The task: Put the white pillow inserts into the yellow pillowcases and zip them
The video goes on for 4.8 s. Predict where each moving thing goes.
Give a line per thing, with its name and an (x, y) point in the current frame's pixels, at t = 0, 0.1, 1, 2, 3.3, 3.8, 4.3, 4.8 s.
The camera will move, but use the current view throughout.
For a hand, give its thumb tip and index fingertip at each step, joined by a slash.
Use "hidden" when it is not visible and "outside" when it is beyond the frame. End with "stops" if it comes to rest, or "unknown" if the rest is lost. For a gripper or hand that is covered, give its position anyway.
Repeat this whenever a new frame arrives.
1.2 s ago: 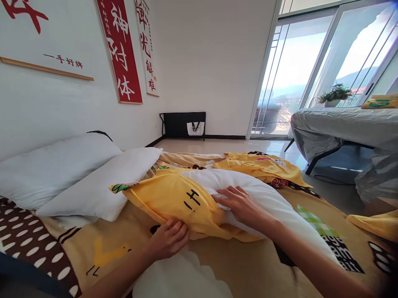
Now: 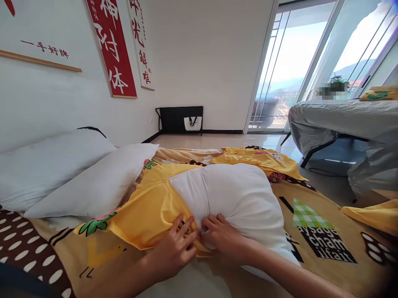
white pillow insert with navy corners: (236, 209) (236, 212) (254, 206) (236, 219) (220, 159) (219, 201) (219, 234) (219, 234)
yellow pillowcase with carrot print: (152, 207) (152, 208) (167, 218) (165, 225) (247, 101) (204, 172) (204, 170) (208, 217)
left hand: (192, 249)/(190, 247) (193, 249)/(192, 244) (197, 203)/(186, 209) (194, 190)/(196, 180) unknown
right hand: (204, 248)/(204, 244) (198, 245)/(202, 241) (216, 223)/(218, 229) (222, 191)/(219, 183) (258, 197)/(241, 186) unknown

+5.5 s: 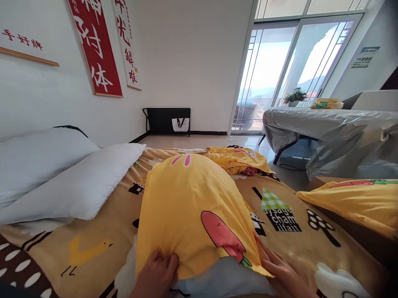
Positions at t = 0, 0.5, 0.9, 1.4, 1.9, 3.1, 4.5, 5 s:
white pillow insert with navy corners: (221, 279) (205, 236) (200, 262) (200, 262) hidden (201, 244) (191, 210) (191, 210)
yellow pillowcase with carrot print: (193, 215) (188, 190) (191, 204) (187, 214) (187, 192) (190, 193) (191, 192) (191, 158)
left hand: (175, 283)/(177, 257) (151, 223)/(150, 220) (147, 247)/(150, 251) (145, 274)/(153, 275) (177, 131)/(178, 133) (165, 166)/(163, 167) (132, 220)/(140, 229) (154, 137)/(157, 139)
right hand: (266, 269)/(251, 263) (243, 222)/(238, 225) (252, 258)/(231, 246) (258, 265)/(238, 252) (221, 133)/(221, 129) (214, 172)/(213, 174) unknown

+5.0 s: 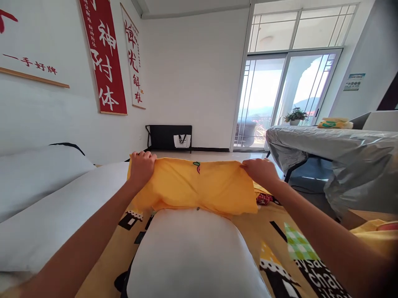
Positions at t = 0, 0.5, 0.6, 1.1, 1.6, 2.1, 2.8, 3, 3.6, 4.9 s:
white pillow insert with navy corners: (193, 255) (193, 255) (193, 255) (193, 256) (192, 258) (208, 194) (199, 236) (202, 238) (208, 219) (206, 236)
left hand: (152, 159)/(155, 161) (176, 169)/(181, 162) (190, 177)/(195, 170) (165, 206)/(165, 198) (135, 283)/(144, 253) (154, 185)/(159, 183) (174, 248)/(169, 247) (166, 245)/(160, 242) (168, 208)/(174, 213) (183, 259)/(182, 251)
right hand: (243, 164)/(246, 168) (221, 169)/(220, 162) (204, 179)/(203, 171) (217, 207)/(217, 201) (248, 279)/(234, 262) (266, 190)/(243, 180) (213, 227)/(222, 231) (228, 213)/(230, 218) (251, 191)/(249, 201) (246, 192)/(246, 204)

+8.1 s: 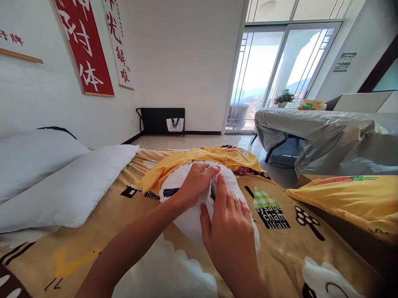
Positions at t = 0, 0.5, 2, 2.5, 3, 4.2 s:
white pillow insert with navy corners: (199, 203) (199, 217) (197, 215) (203, 219) (207, 232) (201, 238)
yellow pillowcase with carrot print: (183, 161) (183, 161) (183, 161) (183, 161) (183, 161) (188, 179)
left hand: (222, 165)/(213, 176) (210, 180)/(201, 187) (181, 185)/(184, 184) unknown
right hand: (207, 202)/(217, 175) (210, 201)/(208, 203) (194, 187)/(192, 188) (222, 197)/(219, 193) (211, 195)/(213, 201) (191, 207)/(187, 207)

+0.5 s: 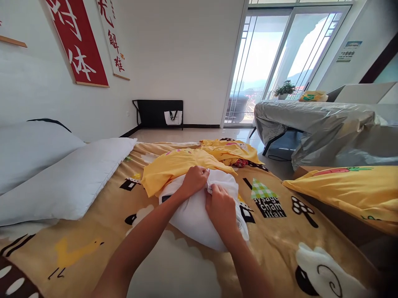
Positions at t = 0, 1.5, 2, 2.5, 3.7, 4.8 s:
white pillow insert with navy corners: (200, 209) (198, 206) (205, 211) (209, 223) (202, 229) (212, 230)
yellow pillowcase with carrot print: (180, 165) (180, 165) (180, 165) (180, 165) (188, 171) (187, 175)
left hand: (211, 172)/(202, 179) (182, 177)/(184, 177) unknown
right hand: (211, 193)/(208, 195) (194, 179)/(192, 181) (224, 189)/(221, 185) (212, 187)/(214, 192) (192, 199)/(188, 199) (233, 212)/(227, 201)

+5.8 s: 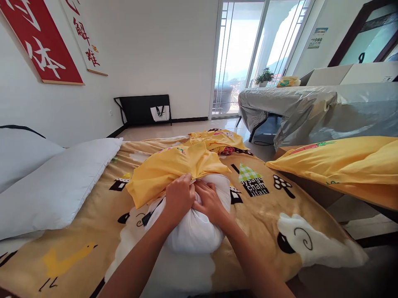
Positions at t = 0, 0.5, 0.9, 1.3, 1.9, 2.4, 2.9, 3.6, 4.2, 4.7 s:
white pillow insert with navy corners: (194, 217) (197, 207) (190, 179) (197, 152) (175, 147) (172, 144) (201, 131) (205, 137) (200, 132) (195, 128)
yellow pillowcase with carrot print: (174, 167) (176, 168) (170, 138) (150, 99) (141, 125) (139, 123) (150, 105) (164, 109) (168, 102) (161, 95)
left hand: (190, 184)/(191, 185) (192, 181)/(192, 183) (183, 161)/(184, 167) (191, 116)/(190, 126) (159, 133)/(158, 136) (150, 140)/(157, 136) (169, 131)/(177, 127) (174, 137)/(173, 141) (174, 133)/(174, 137) (171, 135)/(170, 142)
right hand: (193, 196)/(188, 189) (186, 222)/(209, 200) (186, 176)/(185, 164) (197, 126)/(197, 129) (161, 136)/(159, 137) (162, 153)/(163, 136) (171, 162)/(169, 155) (184, 162)/(179, 155) (169, 156)/(167, 147) (169, 153)/(166, 147)

